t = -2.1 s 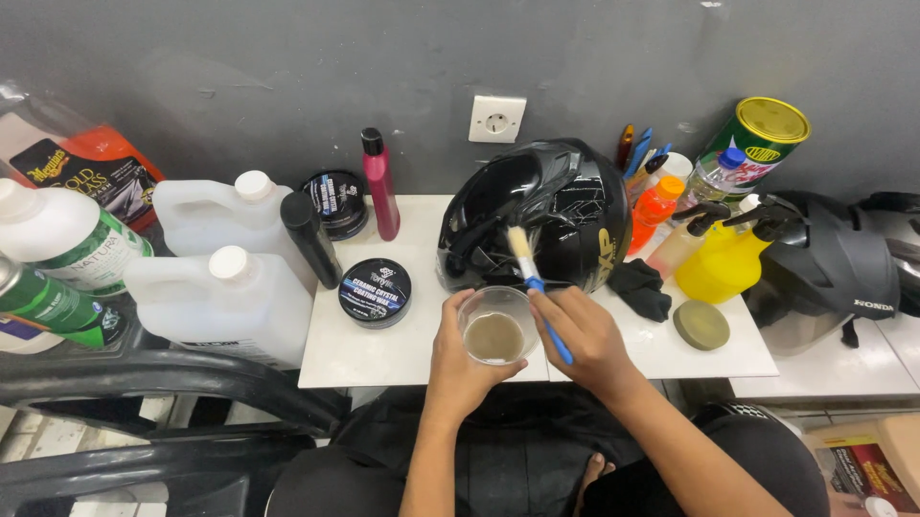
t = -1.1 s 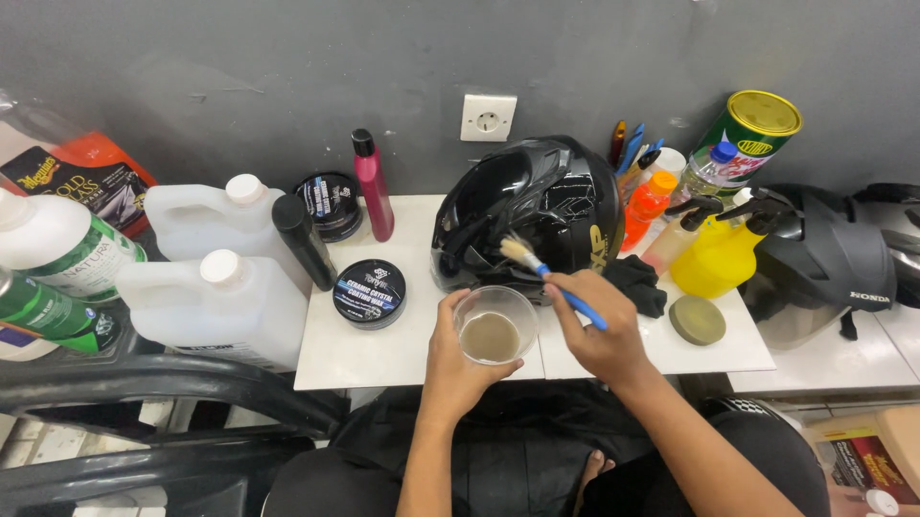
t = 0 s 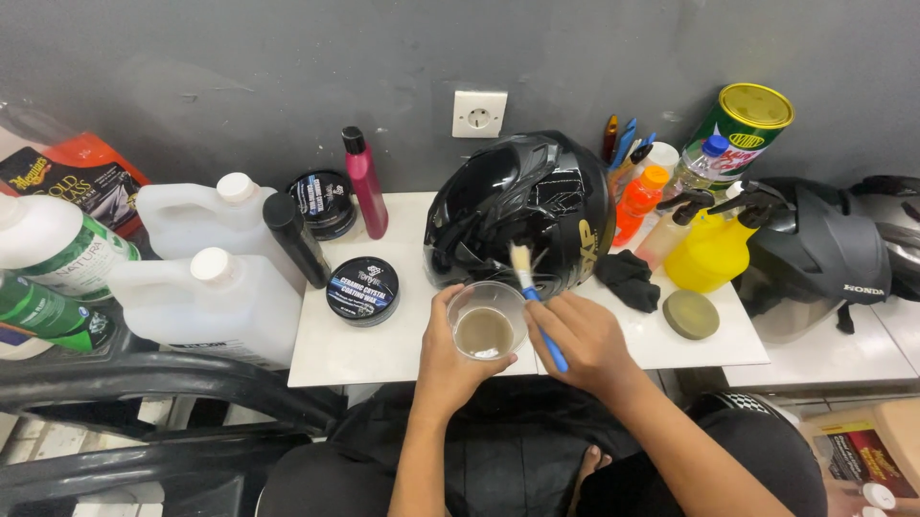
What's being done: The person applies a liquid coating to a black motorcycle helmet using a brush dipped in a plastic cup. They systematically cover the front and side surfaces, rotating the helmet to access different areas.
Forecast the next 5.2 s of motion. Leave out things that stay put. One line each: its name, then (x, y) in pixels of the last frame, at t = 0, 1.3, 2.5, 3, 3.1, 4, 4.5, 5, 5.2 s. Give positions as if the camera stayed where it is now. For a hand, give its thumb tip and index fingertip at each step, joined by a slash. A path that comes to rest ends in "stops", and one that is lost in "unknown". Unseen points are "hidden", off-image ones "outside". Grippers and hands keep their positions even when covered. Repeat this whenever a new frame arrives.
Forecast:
blue-handled paintbrush: (536, 304) (618, 261) (538, 292) (616, 246) (595, 256) (565, 248) (563, 251) (638, 232) (595, 249)
left hand: (519, 359)/(463, 282) (518, 363)/(464, 285) (523, 363)/(472, 284) (524, 367)/(473, 288) (528, 367)/(474, 288) stops
right hand: (524, 314)/(521, 310) (609, 259)/(607, 259) (528, 301)/(523, 296) (605, 247)/(606, 245) (586, 258)/(585, 255) (560, 260)/(559, 248) (558, 264)/(556, 251) (633, 234)/(631, 224) (588, 258)/(586, 247)

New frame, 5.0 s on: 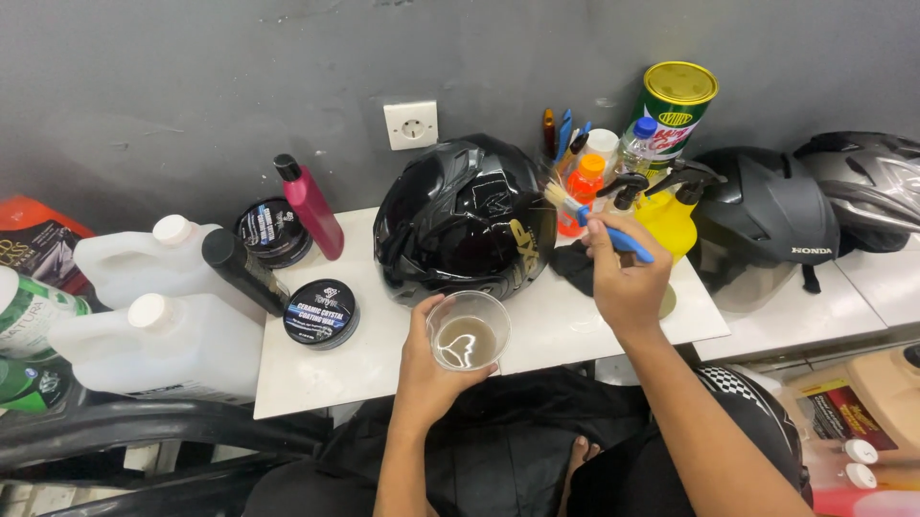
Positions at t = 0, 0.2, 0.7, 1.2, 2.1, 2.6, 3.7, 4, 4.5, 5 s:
blue-handled paintbrush: (595, 221) (553, 243) (603, 220) (596, 223) (610, 223) (592, 232) (600, 231) (564, 256) (571, 246) (590, 242)
right hand: (590, 224)/(588, 213) (548, 253)/(545, 242) (606, 213)/(599, 211) (603, 216)/(591, 216) (615, 209)/(606, 222) (598, 222)/(587, 226) (602, 219)/(596, 223) (552, 254)/(548, 253) (559, 245)/(556, 244) (582, 232)/(580, 238)

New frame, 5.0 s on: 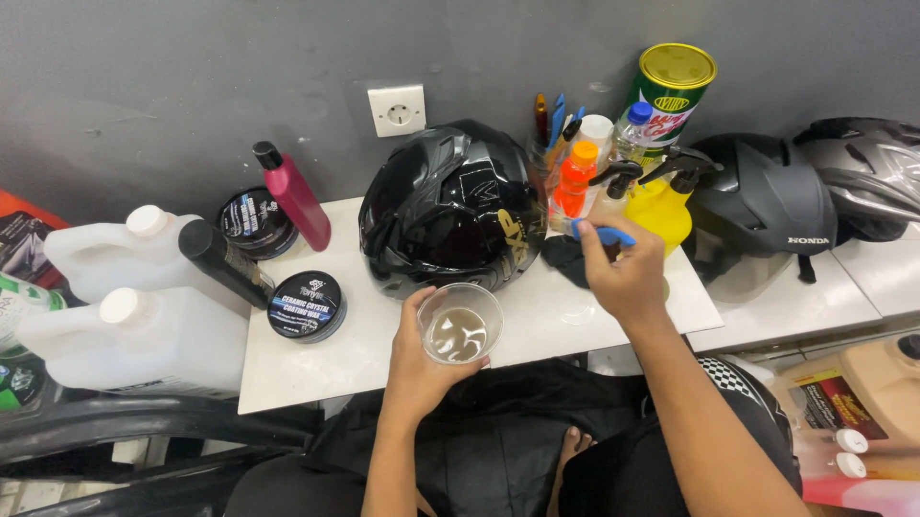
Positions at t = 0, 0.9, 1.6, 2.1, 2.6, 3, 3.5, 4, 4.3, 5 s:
blue-handled paintbrush: (588, 231) (564, 242) (571, 239) (579, 236) (581, 231) (531, 262) (499, 290) (542, 251) (460, 289) (475, 285)
right hand: (580, 221)/(578, 228) (553, 236)/(551, 238) (560, 233)/(560, 235) (572, 229)/(569, 231) (579, 218)/(575, 224) (515, 252)/(514, 259) (485, 288)/(482, 292) (538, 243)/(533, 246) (452, 294)/(448, 295) (459, 287)/(463, 289)

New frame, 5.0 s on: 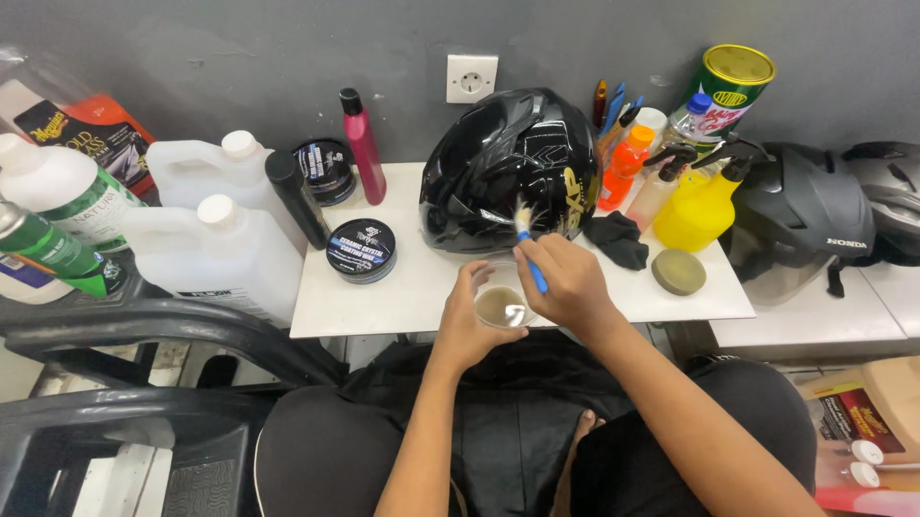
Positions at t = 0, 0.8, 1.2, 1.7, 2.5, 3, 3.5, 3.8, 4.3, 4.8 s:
blue-handled paintbrush: (529, 250) (509, 245) (582, 203) (588, 225) (621, 226) (572, 257) (588, 250) (599, 243) stops
right hand: (514, 250)/(517, 253) (506, 255)/(498, 253) (573, 208)/(570, 208) (580, 222)/(580, 224) (621, 219)/(617, 223) (558, 253)/(555, 256) (576, 243)/(572, 246) (592, 235)/(589, 239) stops

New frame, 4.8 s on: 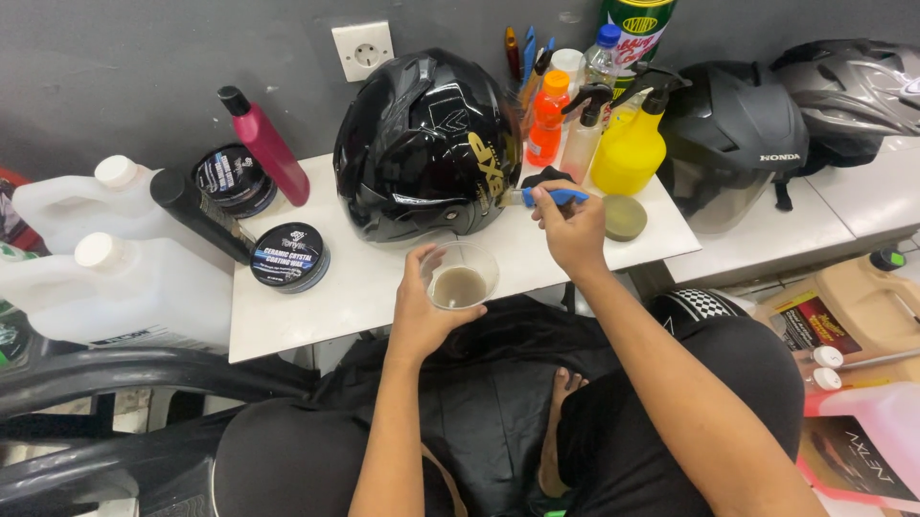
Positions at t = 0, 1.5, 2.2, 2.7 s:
blue-handled paintbrush: (543, 197) (505, 235) (498, 237) (504, 229)
right hand: (536, 188)/(532, 194) (496, 235)/(492, 236) (489, 241)/(488, 241) (496, 232)/(489, 233)

